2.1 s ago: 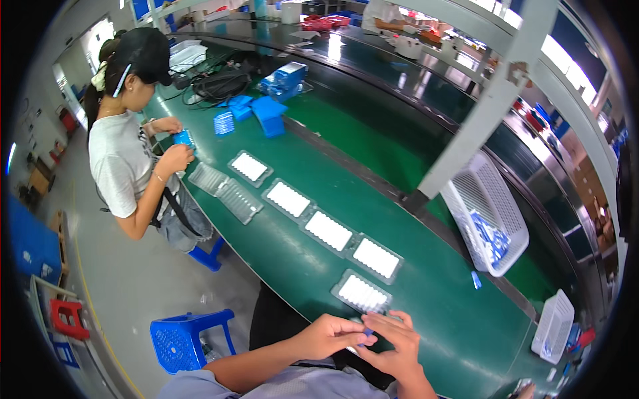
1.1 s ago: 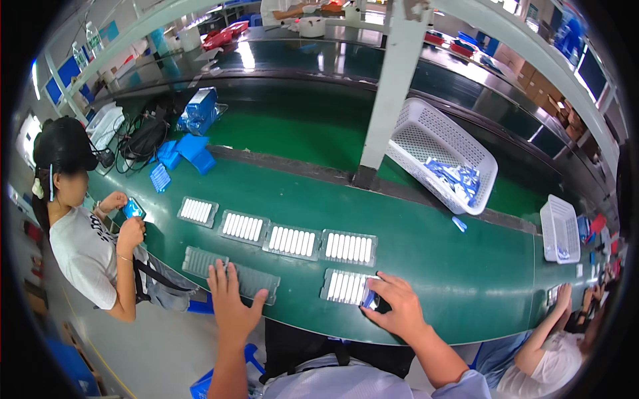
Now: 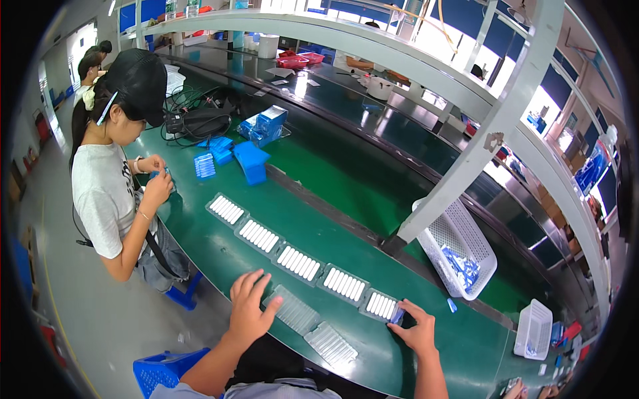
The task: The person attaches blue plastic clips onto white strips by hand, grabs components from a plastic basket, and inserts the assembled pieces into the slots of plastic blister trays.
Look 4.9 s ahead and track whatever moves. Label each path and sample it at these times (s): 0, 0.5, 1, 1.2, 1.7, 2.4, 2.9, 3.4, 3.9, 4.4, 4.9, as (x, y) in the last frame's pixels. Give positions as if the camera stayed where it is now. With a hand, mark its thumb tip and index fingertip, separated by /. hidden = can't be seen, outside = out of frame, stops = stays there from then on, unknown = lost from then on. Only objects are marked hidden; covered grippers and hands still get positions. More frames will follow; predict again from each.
clear blister tray filled with white strips: (381, 306) (351, 288) (365, 275) (356, 252) (260, 205) (249, 202) stops
clear plastic blister tray: (330, 345) (330, 345) (330, 345) (330, 345) (330, 345) (336, 345) (381, 331) stops
clear plastic blister tray: (293, 309) (293, 309) (293, 309) (293, 309) (293, 309) (289, 305) (337, 312) stops
bunch of blue and white strips: (397, 315) (368, 298) (377, 287) (368, 264) (272, 212) (375, 359) (378, 367) (348, 357) (344, 362) (336, 353) (337, 351)
clear blister tray filled with white strips: (344, 285) (311, 266) (306, 262) stops
clear blister tray filled with white strips: (299, 263) (266, 246) (263, 242) stops
clear blister tray filled with white strips: (259, 235) (229, 221) stops
clear blister tray filled with white strips: (227, 209) (201, 198) stops
right hand: (391, 326)/(401, 307) (362, 307)/(371, 287) (369, 296)/(382, 277) (361, 272)/(374, 254) (268, 220)/(274, 203) (363, 367)/(380, 348) (371, 374)/(384, 359) (340, 368)/(350, 345) (369, 359)/(372, 345) (379, 329)/(379, 331) (372, 325)/(375, 306)

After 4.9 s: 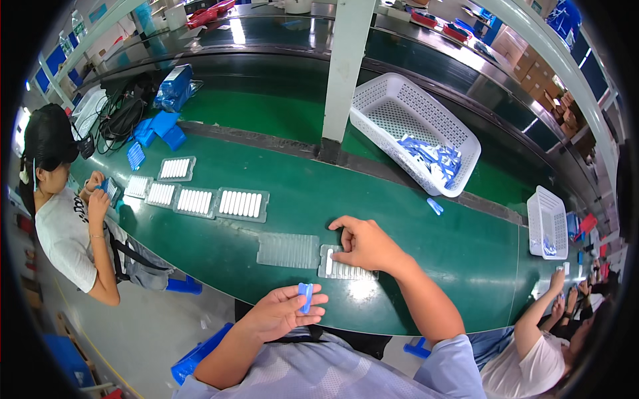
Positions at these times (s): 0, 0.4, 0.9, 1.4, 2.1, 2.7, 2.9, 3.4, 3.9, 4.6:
bunch of blue and white strips: (305, 296) (315, 306) (305, 303) (313, 307) (308, 305) (317, 300) (313, 281) (302, 290) (300, 294) (299, 305)
left hand: (303, 295)/(317, 287) (309, 306)/(327, 301) (300, 304)/(317, 296) (307, 304)/(325, 298) (304, 305)/(321, 299) (319, 307)/(329, 298) (316, 288)/(325, 277) (304, 296)/(312, 286) (302, 300)/(311, 290) (299, 306)/(312, 298)
right hand: (336, 256)/(334, 231) (339, 275)/(336, 273) (346, 267)/(350, 265) (331, 299)/(324, 289) (347, 279)/(350, 271) (378, 254)/(375, 256) (360, 267)/(357, 266) (361, 282)/(357, 285) (334, 304)/(332, 303) (341, 280)/(345, 272)

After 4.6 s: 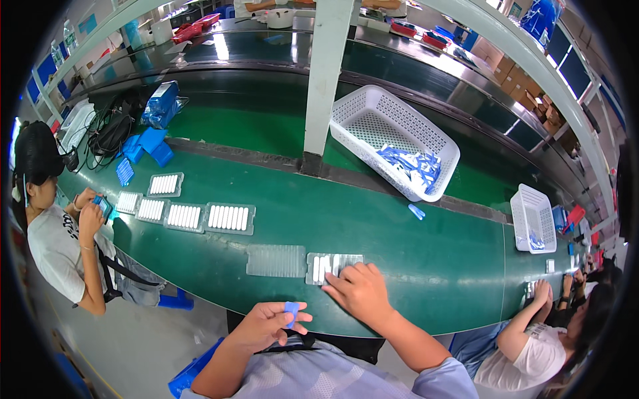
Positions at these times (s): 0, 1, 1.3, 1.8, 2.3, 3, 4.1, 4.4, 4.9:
bunch of blue and white strips: (291, 313) (298, 314) (315, 321) (306, 318) (316, 318) hidden (317, 301) stops
left hand: (290, 314)/(303, 306) (297, 314)/(310, 307) (315, 323)/(327, 318) (305, 319)/(319, 312) (319, 326)/(328, 317) (321, 287)/(332, 280) (313, 301)/(329, 296) (309, 298)/(327, 294) (312, 296)/(328, 291)
right hand: (330, 287)/(333, 279) (342, 295)/(342, 278) (339, 293)/(338, 290) (344, 287)/(345, 275) (376, 261)/(376, 265) (363, 261)/(363, 261) (379, 244)/(374, 244) (358, 264)/(358, 265) (356, 258)/(356, 246)

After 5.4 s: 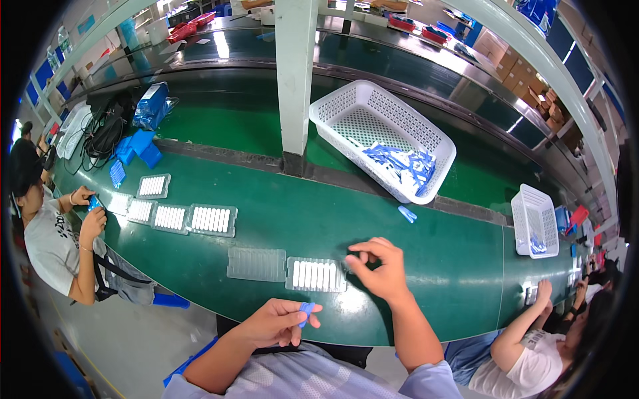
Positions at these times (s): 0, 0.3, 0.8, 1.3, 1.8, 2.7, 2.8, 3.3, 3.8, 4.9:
bunch of blue and white strips: (306, 312) (312, 301) (303, 296) (307, 303) (293, 300) (262, 313) (253, 311) (232, 309) (231, 308) (240, 311)
left hand: (303, 314)/(318, 309) (313, 308)/(322, 298) (303, 303)/(314, 293) (306, 308)/(319, 301) (292, 301)/(305, 294) (260, 313)/(278, 307) (250, 312)/(267, 305) (226, 309)/(242, 300) (224, 307)/(243, 301) (234, 312)/(253, 310)
right hand: (350, 256)/(350, 252) (332, 280)/(331, 274) (338, 266)/(332, 256) (315, 296)/(310, 291) (345, 294)/(340, 284) (297, 276)/(295, 276) (294, 274)/(292, 275) (255, 262)/(254, 256) (242, 259)/(240, 239) (242, 299)/(238, 294)

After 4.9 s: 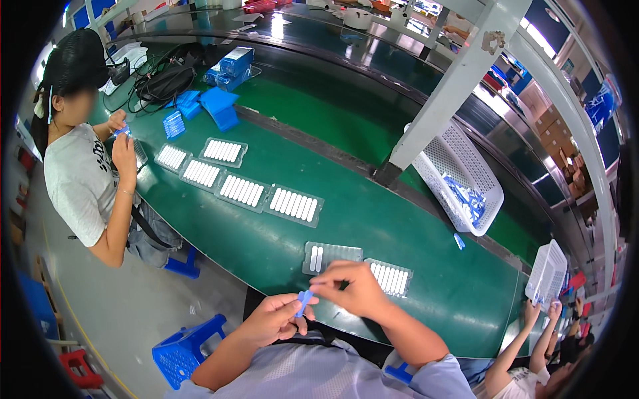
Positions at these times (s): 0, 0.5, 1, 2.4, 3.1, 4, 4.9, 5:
bunch of blue and white strips: (303, 302) (295, 306) (304, 311) (304, 311) (303, 317) stops
left hand: (297, 302)/(314, 303) (290, 305)/(306, 305) (300, 309)/(316, 309) (301, 309)/(316, 310) (301, 316)/(317, 318) stops
right hand: (315, 291)/(312, 286) (331, 259)/(331, 246) (320, 290)/(318, 285) (338, 274)/(345, 270) (355, 261)/(357, 259) (358, 264)/(359, 261) (321, 313)/(322, 309) (341, 283)/(341, 285)

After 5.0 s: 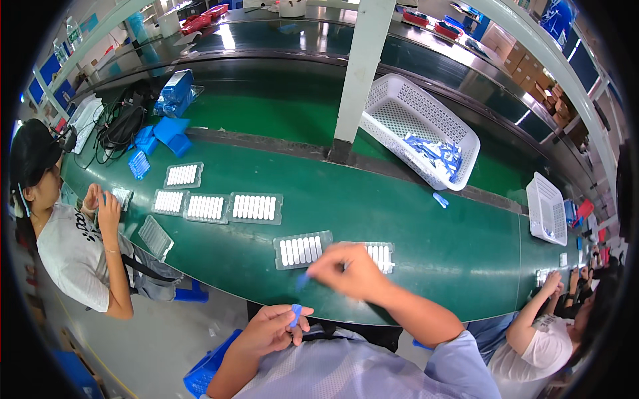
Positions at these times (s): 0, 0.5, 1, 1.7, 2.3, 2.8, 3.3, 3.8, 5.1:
clear plastic blister tray: (369, 257) (369, 257) (369, 257) (369, 257) (369, 257) (369, 257) (391, 241) (396, 245) (358, 222)
clear plastic blister tray: (304, 250) (303, 251) (304, 249) (319, 215) (309, 215) (315, 215) stops
empty clear blister tray: (156, 237) (156, 237) (156, 237) (154, 237) (199, 251) (273, 264) (326, 265) stops
bunch of blue and white strips: (295, 314) (286, 309) (230, 276) (167, 251) hidden hidden (324, 285) (297, 269) (297, 272)
left hand: (289, 312)/(308, 310) (280, 307)/(298, 304) (224, 273)/(238, 269) (166, 251)/(168, 243) (223, 266)/(222, 255) (277, 283)/(282, 275) (326, 286)/(333, 285) (296, 270)/(305, 265) (298, 273)/(307, 270)
right hand: (313, 274)/(315, 275) (332, 270)/(333, 257) (331, 268)/(328, 238) (341, 231)/(343, 194) (331, 229)/(334, 196) (361, 250)/(376, 217) (393, 262)/(402, 236) (390, 260)/(412, 231) (361, 238)/(376, 201)

